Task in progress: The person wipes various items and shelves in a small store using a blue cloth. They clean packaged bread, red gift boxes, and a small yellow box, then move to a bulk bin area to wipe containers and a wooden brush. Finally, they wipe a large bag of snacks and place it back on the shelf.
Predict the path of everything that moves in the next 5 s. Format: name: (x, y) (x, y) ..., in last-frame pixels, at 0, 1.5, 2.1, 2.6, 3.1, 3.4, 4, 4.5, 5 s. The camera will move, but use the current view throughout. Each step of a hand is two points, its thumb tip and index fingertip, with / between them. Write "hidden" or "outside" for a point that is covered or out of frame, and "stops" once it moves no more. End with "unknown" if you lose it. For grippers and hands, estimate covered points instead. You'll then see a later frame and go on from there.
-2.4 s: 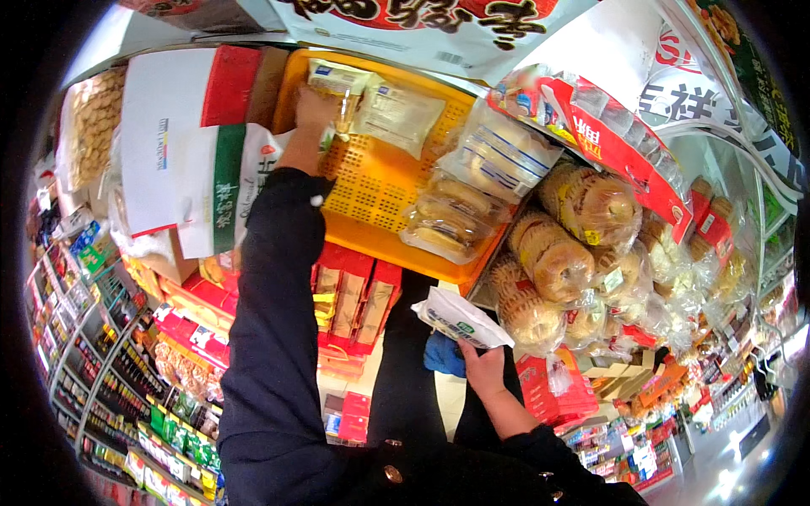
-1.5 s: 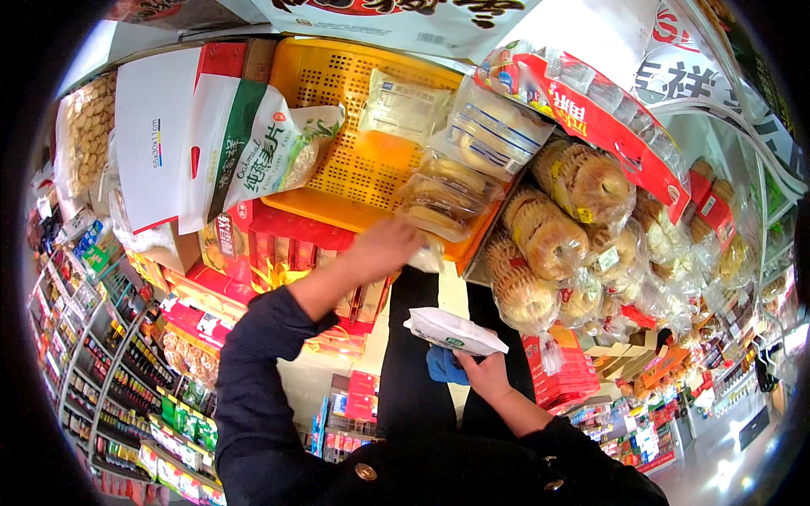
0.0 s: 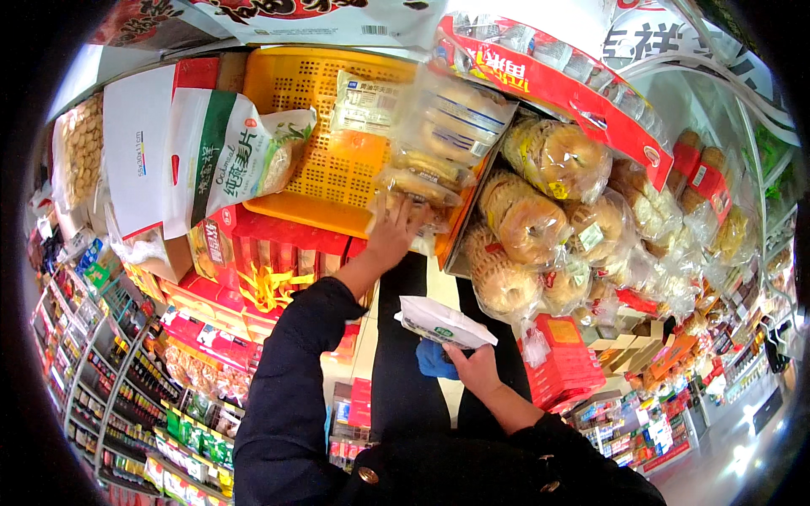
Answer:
blue and grey cleaning cloth: (435, 361) (428, 320) (430, 253) (413, 315) (419, 323) (421, 326) (419, 327) (417, 326) (421, 223)
white bread packet with blue lettering: (445, 324) (442, 266) (462, 181) (424, 173) (432, 168) (460, 170) (443, 186) stops
small cream bread packet: (418, 235) (400, 241) stops
clear pastry bag with blue stripes: (453, 121) (453, 121) (453, 121) (453, 121) (453, 121) (453, 121) (453, 121) (460, 117) (389, 199)
left hand: (413, 228)/(428, 206) (364, 156)/(370, 160) (394, 149)/(393, 135) (399, 194)/(398, 174) (419, 205)/(406, 174) (433, 186)/(431, 151) (423, 187)/(414, 161) (437, 114)/(430, 99) (375, 226)/(374, 191)
right hand: (445, 346)/(457, 327) (444, 295)/(460, 274) (464, 212)/(467, 202) (422, 286)/(427, 274) (426, 300)/(428, 290) (430, 305)/(431, 293) (425, 304)/(428, 293) (424, 302)/(425, 292) (408, 277)/(428, 231)

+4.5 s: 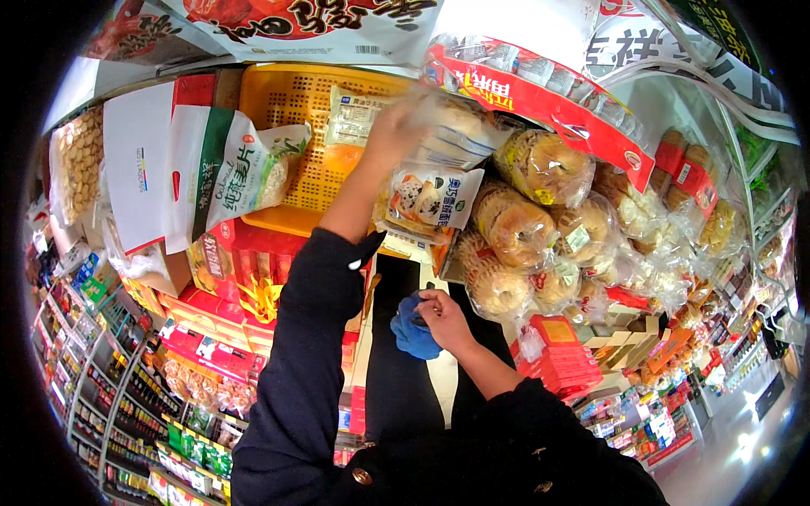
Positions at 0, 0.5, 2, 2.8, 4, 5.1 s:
blue and grey cleaning cloth: (414, 329) (418, 231) (418, 342) (410, 352) (418, 348) (415, 342)
white bread packet with blue lettering: (432, 197) (432, 197) (432, 197) (444, 198) (443, 141) (443, 128)
clear pastry bag with blue stripes: (452, 129) (389, 213) (455, 127) (445, 125) hidden hidden
left hand: (430, 127)/(422, 112) (375, 235)/(372, 201) (428, 98)/(424, 104) (419, 192)/(405, 179) (397, 156)/(397, 144) (335, 124)/(337, 130)
right hand: (420, 306)/(420, 297) (407, 281)/(424, 238) (428, 315)/(425, 308) (415, 326)/(413, 319) (424, 323)/(421, 317) (423, 316)/(419, 313)

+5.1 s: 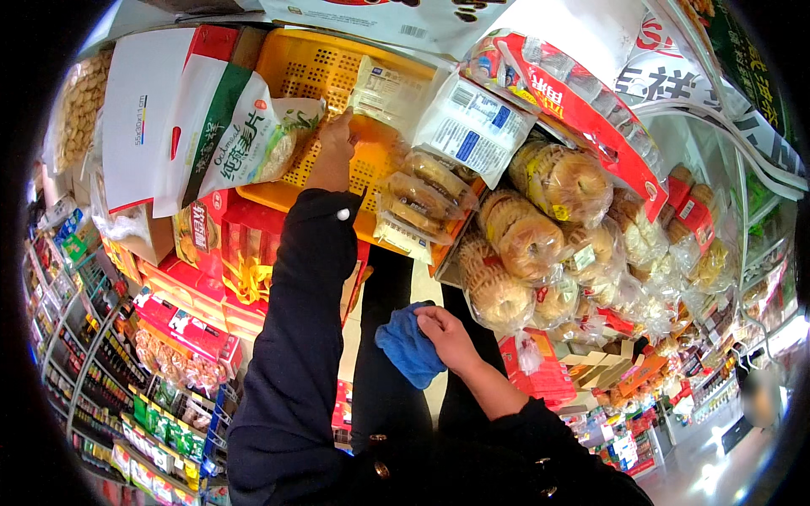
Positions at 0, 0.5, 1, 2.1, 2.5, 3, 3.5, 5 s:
blue and grey cleaning cloth: (409, 344) (403, 351) (403, 361) (383, 364) (384, 363) (376, 356) (376, 354) (442, 437)
cream bread packet with printed label: (386, 95) (372, 100) (439, 197) stops
white and green oatmeal bag: (233, 137) (233, 137) (233, 137) (253, 130) (285, 154) (338, 78) (331, 50) (331, 50)
left hand: (349, 108)/(349, 114) (337, 110)/(337, 111) (398, 199)/(397, 197) (215, 150)/(203, 139) (229, 165)/(237, 162) (299, 50)/(310, 43) (271, 57)/(256, 12) (418, 429)/(435, 426)
right hand: (419, 319)/(415, 315) (410, 327)/(407, 322) (408, 336)/(407, 329) (384, 336)/(384, 327) (388, 333)/(388, 325) (382, 328)/(380, 319) (379, 324)/(380, 316) (430, 441)/(415, 412)

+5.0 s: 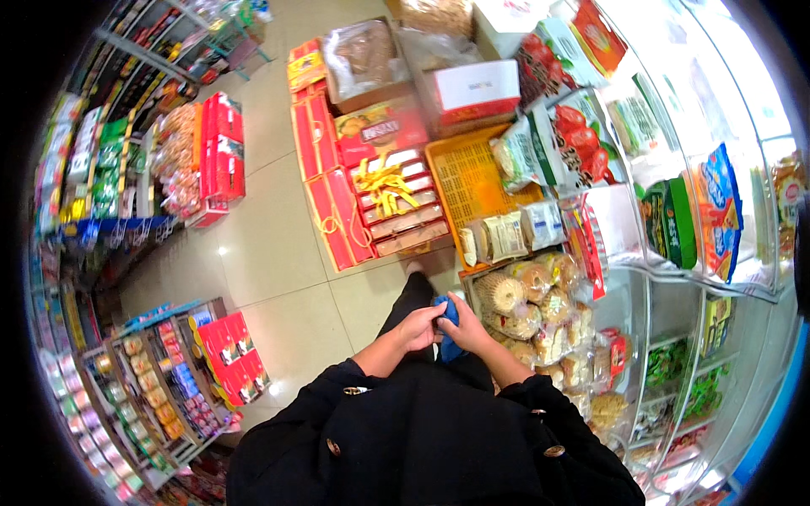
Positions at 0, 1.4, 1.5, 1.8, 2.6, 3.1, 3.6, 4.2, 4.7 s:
blue and grey cleaning cloth: (447, 324) (205, 247) (185, 251) (158, 264) (164, 248) (171, 269) (222, 255) (346, 302) (436, 228)
left hand: (443, 302)/(452, 310) (186, 267)/(191, 256) (162, 273)/(167, 262) (133, 270)/(137, 258) (154, 253)/(151, 251) (150, 262)/(157, 251) (219, 250)/(233, 253) (321, 278)/(328, 277) (382, 273)/(376, 264)
right hand: (439, 320)/(449, 291) (204, 212)/(211, 213) (192, 215)/(199, 217) (175, 244)/(182, 236) (153, 248)/(151, 242) (168, 254)/(178, 247) (214, 257)/(227, 255) (342, 300)/(347, 284) (440, 229)/(441, 228)

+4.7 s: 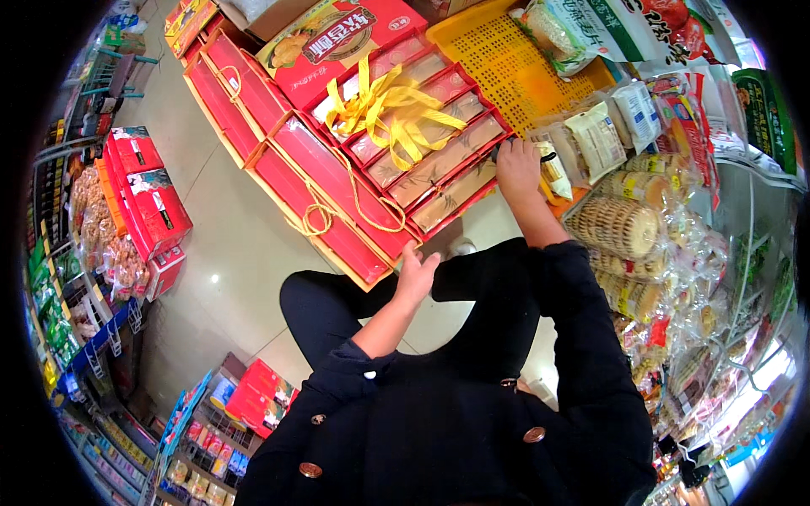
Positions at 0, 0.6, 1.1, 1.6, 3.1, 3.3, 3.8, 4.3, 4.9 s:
blue and grey cleaning cloth: (499, 153) (532, 193) (423, 216) (447, 176) (477, 192) (470, 198) (452, 213) (456, 185) (462, 144)
red gift box with yellow ribbon handles: (456, 194) (468, 189) (471, 180) (474, 177) (498, 216) (484, 226) (483, 232) (510, 225) (500, 228)
left hand: (434, 253)/(416, 240) (436, 280)/(432, 249) (426, 221)/(439, 204) (422, 221)/(433, 207) (479, 285)/(482, 270) (481, 290)/(482, 275) (479, 285)/(481, 269) (474, 295)/(481, 296) (456, 282)/(464, 276)
right hand: (506, 154)/(508, 152) (541, 193)/(544, 177) (422, 217)/(435, 205) (441, 172)/(448, 169) (452, 209)/(455, 197) (453, 207)/(450, 202) (444, 215)/(438, 215) (452, 163)/(450, 159) (456, 150)/(475, 137)

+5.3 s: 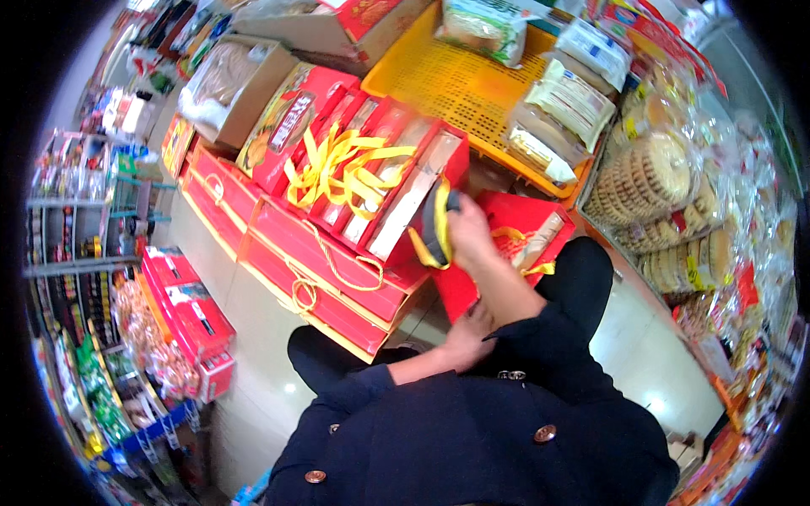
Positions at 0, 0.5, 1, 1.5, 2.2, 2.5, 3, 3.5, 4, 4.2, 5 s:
blue and grey cleaning cloth: (437, 221) (426, 109) (447, 135) (422, 178) (386, 244) (392, 241) (409, 245) (441, 132) (420, 123) (433, 164) (419, 216)
red gift box with yellow ribbon handles: (513, 247) (405, 235) (422, 237) (459, 211) (342, 283) stops
red gift box with yellow ribbon handles: (415, 194) (415, 194) (415, 194) (415, 194) (415, 194) (415, 194) (415, 194) (415, 197) (418, 193) (423, 202) (432, 176)
left hand: (496, 332)/(504, 311) (436, 263)/(411, 223) (471, 263)/(464, 234) (481, 285)/(483, 263) (398, 293)/(368, 267) (366, 238)/(384, 227) (344, 233)/(394, 222) (409, 252)/(369, 228) (406, 207)/(372, 190) (393, 208)/(387, 200) (401, 203)/(403, 186)
right hand: (442, 215)/(435, 196) (455, 117)/(433, 105) (458, 152)/(460, 148) (410, 235)/(415, 228) (382, 246)/(382, 237) (404, 250)/(399, 231) (397, 235)/(373, 239) (443, 131)/(438, 121) (427, 124)/(422, 117) (444, 165)/(438, 156) (432, 209)/(413, 208)

